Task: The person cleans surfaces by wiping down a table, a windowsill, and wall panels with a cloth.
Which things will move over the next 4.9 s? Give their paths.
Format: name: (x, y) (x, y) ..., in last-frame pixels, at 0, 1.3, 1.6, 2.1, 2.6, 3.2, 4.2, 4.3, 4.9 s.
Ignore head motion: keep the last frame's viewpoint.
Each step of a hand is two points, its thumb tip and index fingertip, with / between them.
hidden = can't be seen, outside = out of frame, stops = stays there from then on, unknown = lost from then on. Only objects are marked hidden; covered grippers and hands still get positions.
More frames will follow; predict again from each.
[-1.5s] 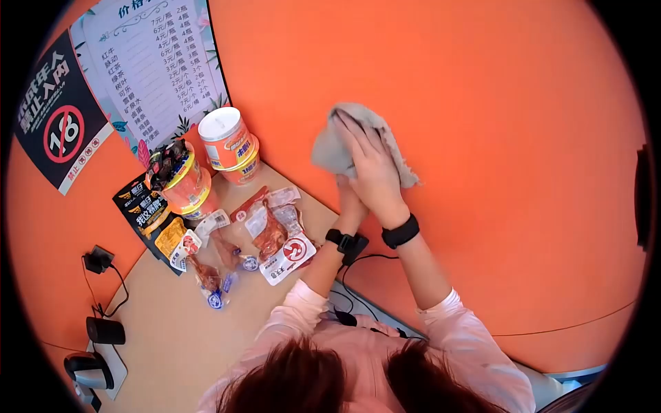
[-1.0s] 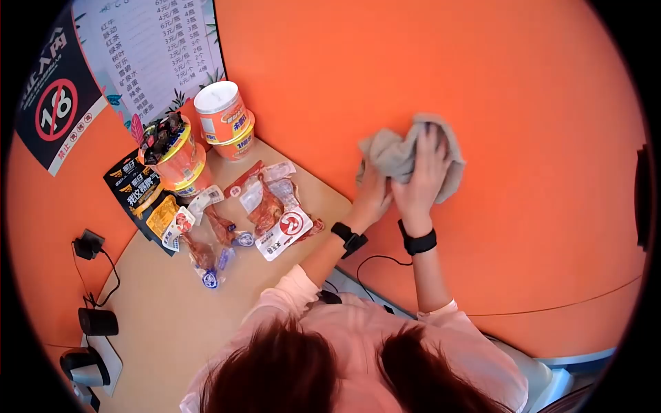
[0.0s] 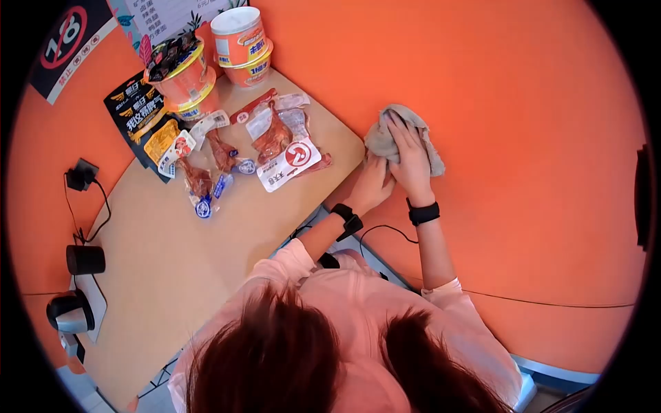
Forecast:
grey cleaning cloth: (403, 140) (254, 251) (231, 276) (162, 348) (168, 330) (171, 269) (155, 338) (154, 336) (135, 365)
left hand: (392, 174)/(391, 145) (268, 273)/(253, 262) (241, 297)/(225, 287) (170, 363)/(160, 358) (178, 343)/(168, 334) (172, 288)/(162, 271) (166, 348)/(159, 341) (163, 346)/(153, 336) (142, 376)/(135, 368)
right hand: (398, 152)/(388, 118) (261, 261)/(251, 230) (233, 281)/(223, 253) (162, 359)/(147, 340) (175, 337)/(161, 312) (170, 270)/(166, 248) (163, 348)/(147, 326) (163, 345)/(145, 326) (141, 371)/(128, 353)

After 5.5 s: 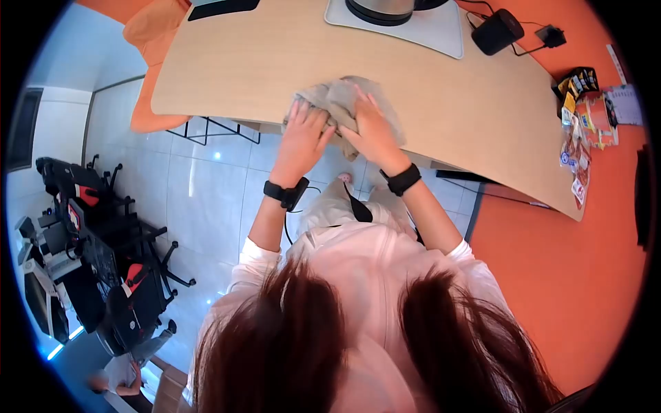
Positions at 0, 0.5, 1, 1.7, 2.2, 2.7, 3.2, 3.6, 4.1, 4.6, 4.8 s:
grey cleaning cloth: (343, 112) (420, 96) (390, 68) (276, 70) (355, 117) (371, 119) (296, 103) (295, 98) (249, 87) (219, 85) (214, 84)
left hand: (334, 129)/(327, 112) (419, 110)/(415, 87) (384, 79)/(375, 59) (273, 87)/(259, 72) (352, 138)/(344, 120) (370, 139)/(366, 118) (286, 120)/(282, 105) (282, 116)/(278, 102) (241, 102)/(239, 90) (205, 102)/(204, 89) (198, 99)/(198, 87)
right hand: (342, 128)/(352, 100) (426, 100)/(435, 82) (384, 70)/(395, 50) (275, 78)/(279, 52) (360, 136)/(367, 102) (377, 135)/(382, 106) (291, 121)/(314, 80) (287, 118)/(305, 75) unknown

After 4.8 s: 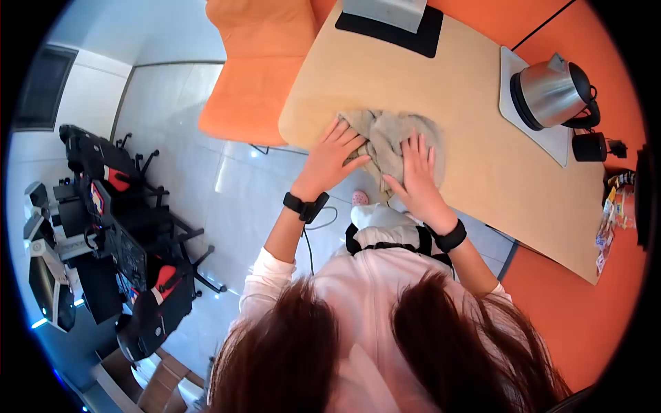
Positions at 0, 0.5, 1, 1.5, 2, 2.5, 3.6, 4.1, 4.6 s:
grey cleaning cloth: (390, 145) (346, 108) (384, 58) (370, 87) (350, 121) (422, 125) (463, 43) (458, 40) (454, 62)
left hand: (368, 158)/(364, 138) (323, 125)/(319, 106) (366, 66)/(369, 49) (346, 92)/(359, 74) (323, 141)/(341, 113) (397, 142)/(413, 119) (462, 59)/(457, 39) (457, 55)/(452, 37) (448, 76)/(446, 56)
right hand: (386, 179)/(406, 140) (339, 137)/(355, 97) (372, 76)/(409, 54) (354, 110)/(386, 89) (348, 150)/(385, 129) (422, 149)/(451, 130) (459, 57)/(480, 46) (457, 53)/(477, 42) (454, 76)/(475, 63)

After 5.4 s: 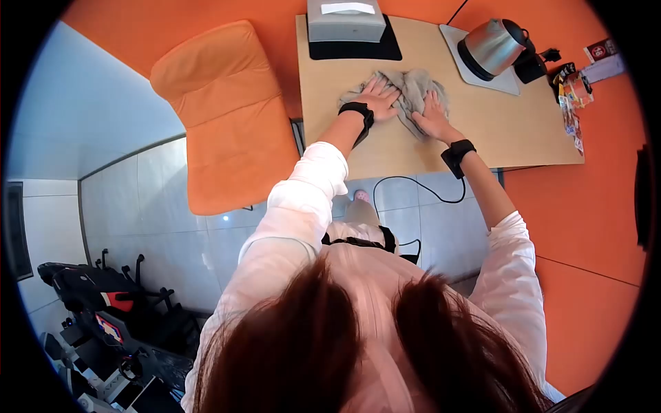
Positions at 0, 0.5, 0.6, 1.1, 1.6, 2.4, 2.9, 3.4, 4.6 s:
grey cleaning cloth: (405, 97) (363, 108) (359, 110) (348, 131) (342, 153) (346, 149) (351, 121) (350, 154) (353, 149)
left hand: (399, 112)/(396, 90) (354, 125)/(352, 101) (349, 128)/(348, 104) (335, 155)/(333, 132) (329, 177)/(324, 155) (348, 171)/(340, 144) (356, 139)/(349, 111) (351, 182)/(348, 156) (356, 173)/(348, 143)
right hand: (410, 114)/(427, 90) (368, 127)/(387, 98) (364, 130)/(383, 98) (347, 153)/(366, 121) (342, 179)/(356, 151) (359, 165)/(379, 135) (365, 131)/(385, 104) (369, 174)/(386, 146) (369, 162)/(390, 137)

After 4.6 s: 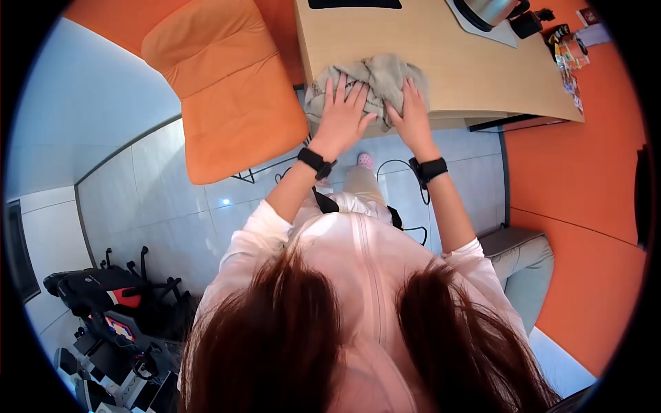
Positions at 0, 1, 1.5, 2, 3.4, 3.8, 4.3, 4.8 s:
grey cleaning cloth: (370, 91) (350, 107) (404, 94) (461, 95) (359, 89) (302, 116) (243, 187) (160, 241)
left hand: (375, 113)/(364, 85) (338, 137)/(333, 119) (414, 116)/(407, 99) (468, 113)/(464, 96) (341, 116)/(339, 100) (299, 151)/(299, 134) (264, 209)/(247, 198) (177, 266)/(157, 246)
right hand: (386, 103)/(404, 79) (359, 137)/(365, 105) (425, 116)/(434, 91) (476, 116)/(487, 100) (358, 110)/(365, 77) (314, 139)/(309, 107) (257, 209)/(238, 184) (164, 248)/(162, 235)

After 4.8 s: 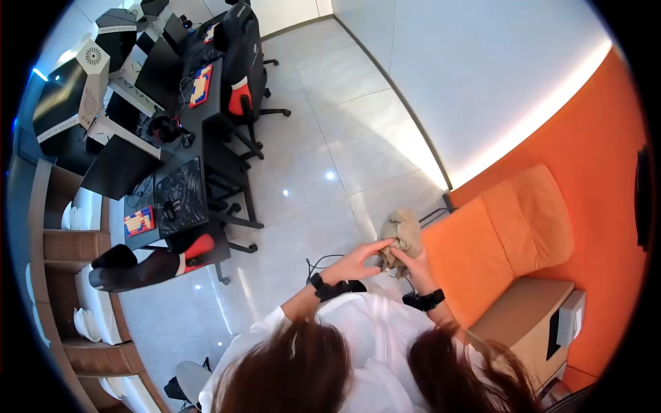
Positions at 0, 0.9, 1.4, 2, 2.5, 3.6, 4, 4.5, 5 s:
grey cleaning cloth: (400, 241) (352, 51) (353, 19) outside outside outside outside outside outside
left hand: (376, 268)/(395, 238) (334, 52)/(340, 51) (333, 12)/(338, 9) outside (289, 21)/(290, 23) outside/(271, 1) outside outside outside
right hand: (393, 248)/(399, 235) (350, 53)/(350, 54) (351, 18)/(354, 21) outside outside outside outside outside outside

